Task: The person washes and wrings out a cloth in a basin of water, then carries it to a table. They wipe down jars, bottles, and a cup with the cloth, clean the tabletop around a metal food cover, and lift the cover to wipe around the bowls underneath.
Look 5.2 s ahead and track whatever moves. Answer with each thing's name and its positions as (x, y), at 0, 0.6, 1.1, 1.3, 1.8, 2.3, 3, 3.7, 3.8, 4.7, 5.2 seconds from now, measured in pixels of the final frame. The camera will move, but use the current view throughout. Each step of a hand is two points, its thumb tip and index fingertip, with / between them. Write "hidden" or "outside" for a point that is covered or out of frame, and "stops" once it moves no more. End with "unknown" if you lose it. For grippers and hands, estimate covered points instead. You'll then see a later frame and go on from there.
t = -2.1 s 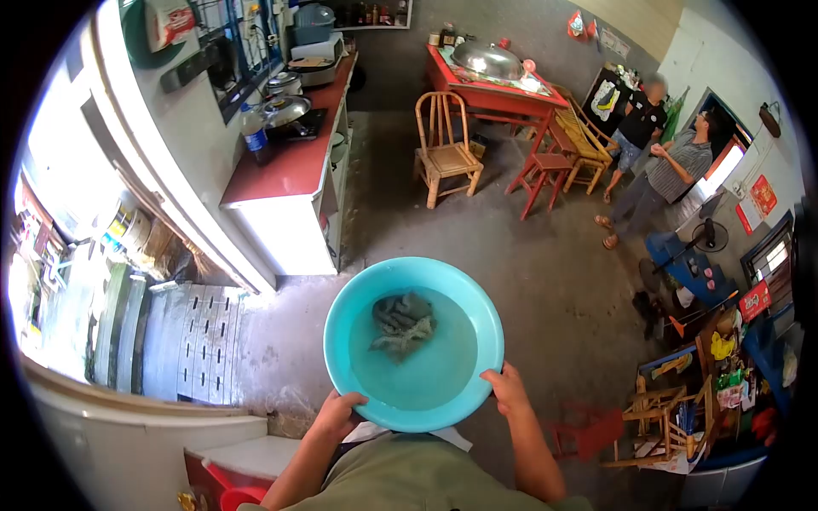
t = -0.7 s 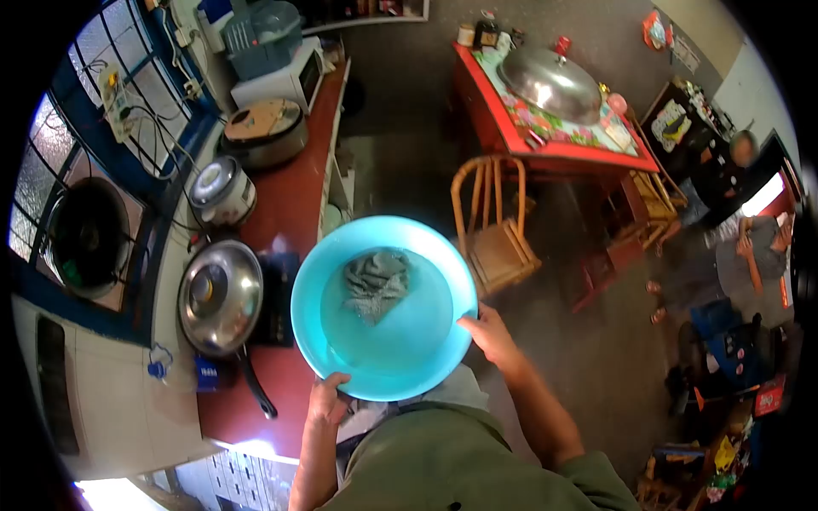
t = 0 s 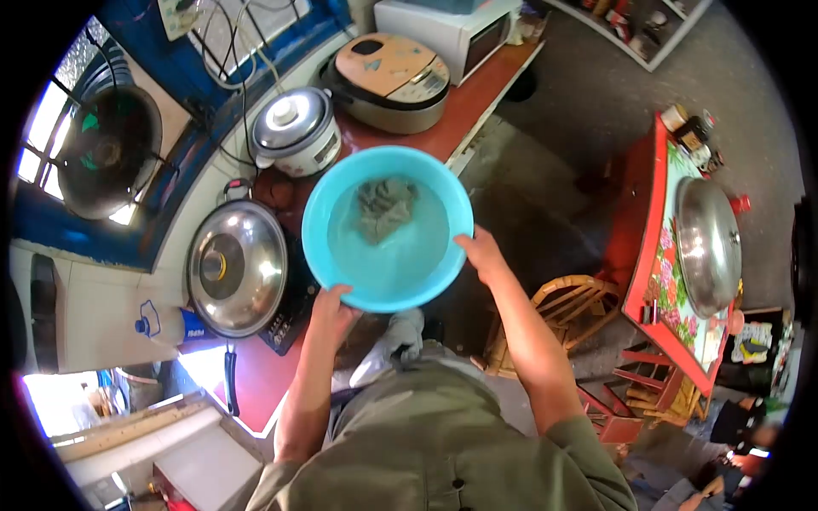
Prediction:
turquoise plastic basin: (387, 229) (379, 187) (381, 197) stops
gray-green cloth: (386, 207) (386, 207) (366, 215) (357, 224) (346, 220) (373, 221) (377, 215) (342, 235) (337, 232) (358, 234) (357, 237)
left hand: (349, 289)/(345, 272) (343, 237)/(341, 232) (373, 211)/(372, 225) (346, 179)/(365, 180) (351, 166)/(369, 168) (329, 195)/(338, 206) (337, 196)/(341, 198) (335, 174)/(357, 175) (335, 164)/(357, 167) (346, 188)/(351, 196) (347, 185)/(354, 203)
right hand: (456, 238)/(452, 231) (433, 174)/(445, 141) (379, 203)/(365, 177) (360, 194)/(361, 184) (349, 177)/(357, 178) (385, 160)/(399, 167) (411, 160)/(413, 161) (348, 201)/(348, 195) (343, 203)/(344, 194) (371, 181)/(374, 173) (368, 197)/(367, 184)

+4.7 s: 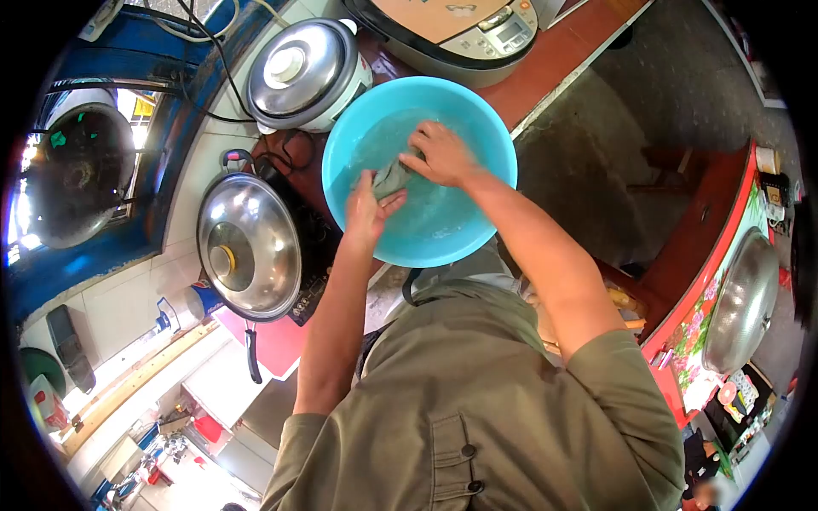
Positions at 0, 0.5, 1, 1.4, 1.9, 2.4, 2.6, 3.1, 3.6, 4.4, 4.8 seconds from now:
gray-green cloth: (391, 179) (390, 181) (369, 188) (382, 174) (407, 179) (369, 201) (367, 196) (391, 186) (389, 177) (400, 181) (403, 198)
left hand: (372, 169)/(380, 169) (373, 165)/(383, 176) (363, 146)/(388, 148) (375, 159)/(393, 159) (380, 182)/(383, 191) (362, 151)/(392, 151) (367, 157)/(391, 154) (387, 171)/(408, 172) (372, 170)/(397, 179) (372, 151)/(405, 150) (386, 182)/(414, 169)
right hand: (407, 161)/(412, 145) (402, 176)/(402, 155) (352, 206)/(362, 184) (370, 177)/(381, 169) (432, 176)/(423, 157) (362, 237)/(359, 209) (357, 217)/(360, 185) (368, 172)/(384, 156) (417, 175)/(399, 159) (384, 161)/(387, 144) (380, 172)/(380, 164)

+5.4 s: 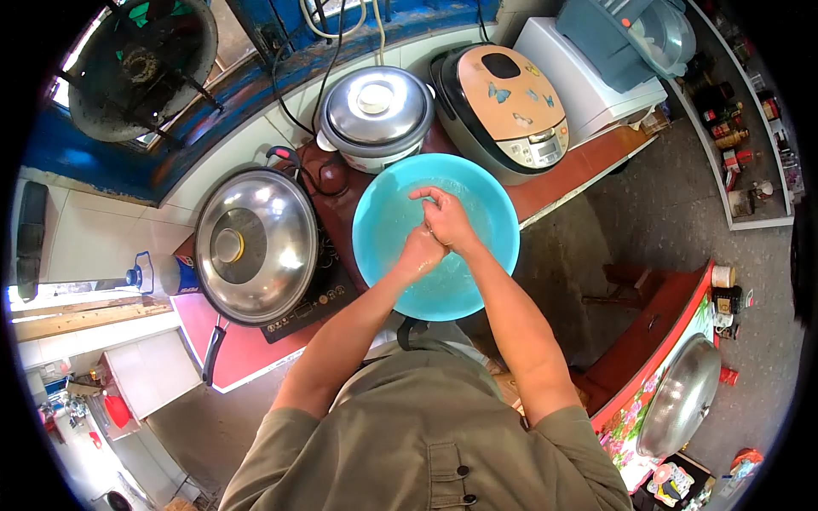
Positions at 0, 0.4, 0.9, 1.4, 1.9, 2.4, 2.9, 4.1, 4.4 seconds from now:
gray-green cloth: (431, 227) (428, 227) (443, 261) (439, 241) (435, 245) (438, 250) (471, 252) (682, 321) (692, 320)
left hand: (449, 241)/(444, 235) (439, 246)/(434, 244) (456, 275)/(451, 269) (444, 244)/(435, 235) (430, 246)/(425, 236) (432, 253)/(430, 240) (473, 276)/(466, 244) (692, 318)/(685, 313) (701, 309)/(696, 309)
right hand: (426, 206)/(413, 199) (435, 202)/(437, 182) (417, 213)/(402, 214) (438, 193)/(427, 184) (447, 206)/(437, 194) (454, 217)/(443, 202) (481, 237)/(476, 223) (669, 329)/(674, 322) (695, 341)/(697, 339)

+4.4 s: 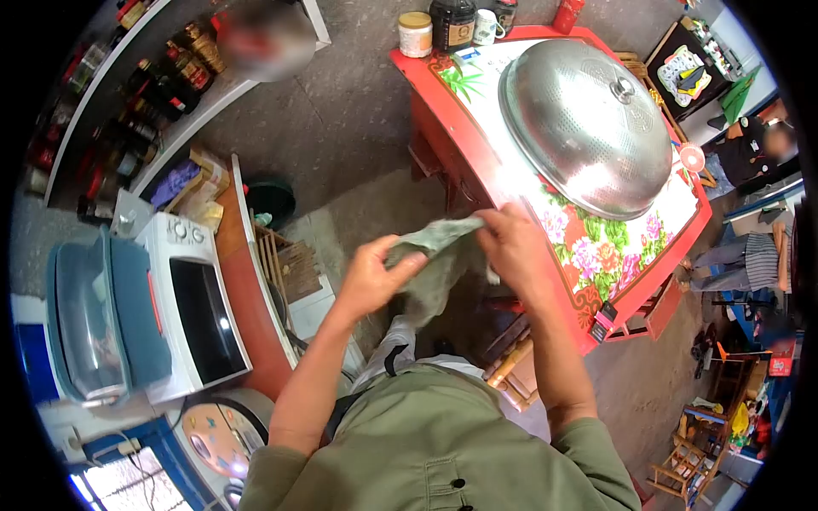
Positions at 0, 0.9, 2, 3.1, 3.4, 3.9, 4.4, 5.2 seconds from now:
gray-green cloth: (432, 259) (466, 104) (485, 61) (478, 87) (485, 108) (512, 92) (516, 95) (532, 105)
white jar with yellow lid: (415, 34) (415, 34) hidden hidden (490, 85) (494, 73) (508, 63) (517, 60)
left hand: (408, 245)/(412, 245) (452, 83)/(473, 93) (476, 95)/(472, 69) (486, 110)/(485, 92) (493, 97)/(486, 73) (504, 78)/(525, 57) (521, 55)/(528, 43) (528, 78)/(520, 27)
right hand: (481, 230)/(480, 215) (493, 91)/(469, 87) (468, 64)/(476, 51) (496, 71)/(485, 81) (503, 111)/(505, 110) (533, 80)/(517, 73) (536, 95)/(516, 81) (523, 96)/(528, 92)

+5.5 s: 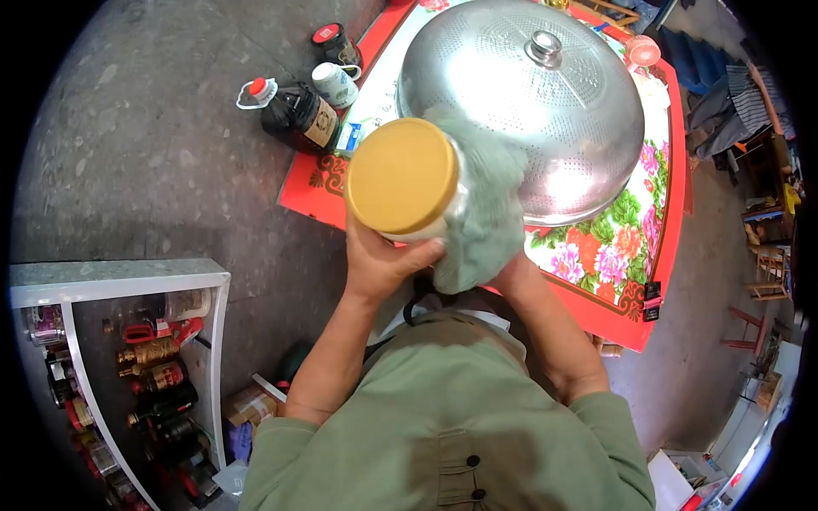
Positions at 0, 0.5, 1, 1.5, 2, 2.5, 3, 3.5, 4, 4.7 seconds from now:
gray-green cloth: (483, 204) (408, 211) (361, 222) (345, 233) (396, 233) (440, 243) (437, 227) (388, 259) (362, 249) (329, 313)
white jar with yellow lid: (406, 181) (356, 215) (327, 223) (330, 280) (340, 247) (362, 193) (364, 237) (340, 225) (317, 229) (248, 289)
left hand: (445, 245)/(391, 165) (389, 267)/(375, 165) (360, 252)/(338, 186) (364, 259)/(350, 209) (347, 220)/(359, 199) (358, 223)/(336, 160) (351, 240)/(348, 202) (313, 235)/(334, 214) (301, 242)/(307, 225) (309, 299)/(243, 303)
right hand: (441, 238)/(444, 194) (388, 221)/(395, 176) (346, 206)/(360, 193) (346, 213)/(332, 194) (375, 227)/(388, 191) (414, 204)/(420, 183) (377, 237)/(375, 194) (351, 245)/(361, 193) (341, 238)/(339, 219) (286, 284)/(280, 284)

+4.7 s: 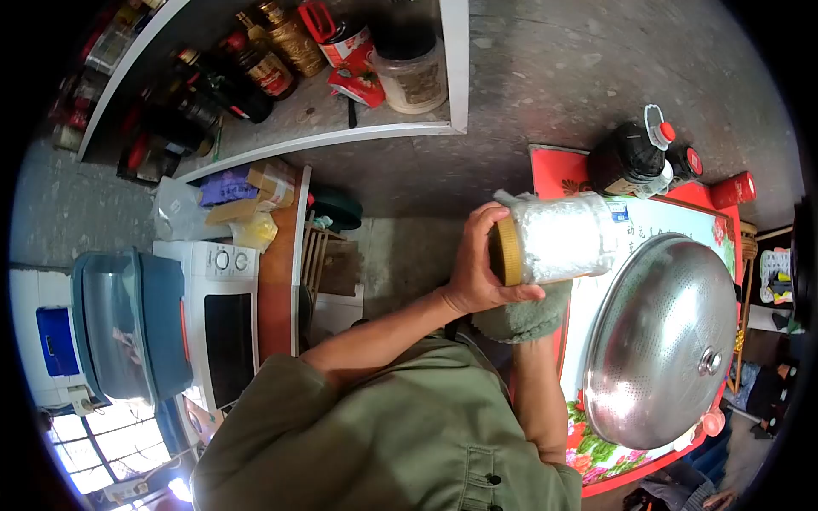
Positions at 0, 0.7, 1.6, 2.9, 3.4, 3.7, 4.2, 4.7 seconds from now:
gray-green cloth: (521, 313) (510, 316) (571, 223) (579, 315) (583, 316) (586, 318) (583, 320) (581, 325)
white jar with yellow lid: (552, 240) (536, 240) (487, 225) (348, 140) (309, 92) stops
large dark bottle with red cap: (629, 158) (629, 158) (629, 158) (629, 158) (629, 158) (629, 158) (634, 164) (606, 228)
left hand: (539, 297)/(501, 208) (515, 296)/(490, 221) (495, 246)/(504, 181) (359, 142)/(330, 77) (329, 62)/(302, 48) (625, 160)/(622, 157) (671, 152)/(652, 128) (649, 226)/(639, 207)
right hand: (533, 253)/(521, 236) (519, 246)/(501, 233) (554, 214)/(570, 199) (573, 316)/(586, 302) (575, 319)/(586, 305) stops

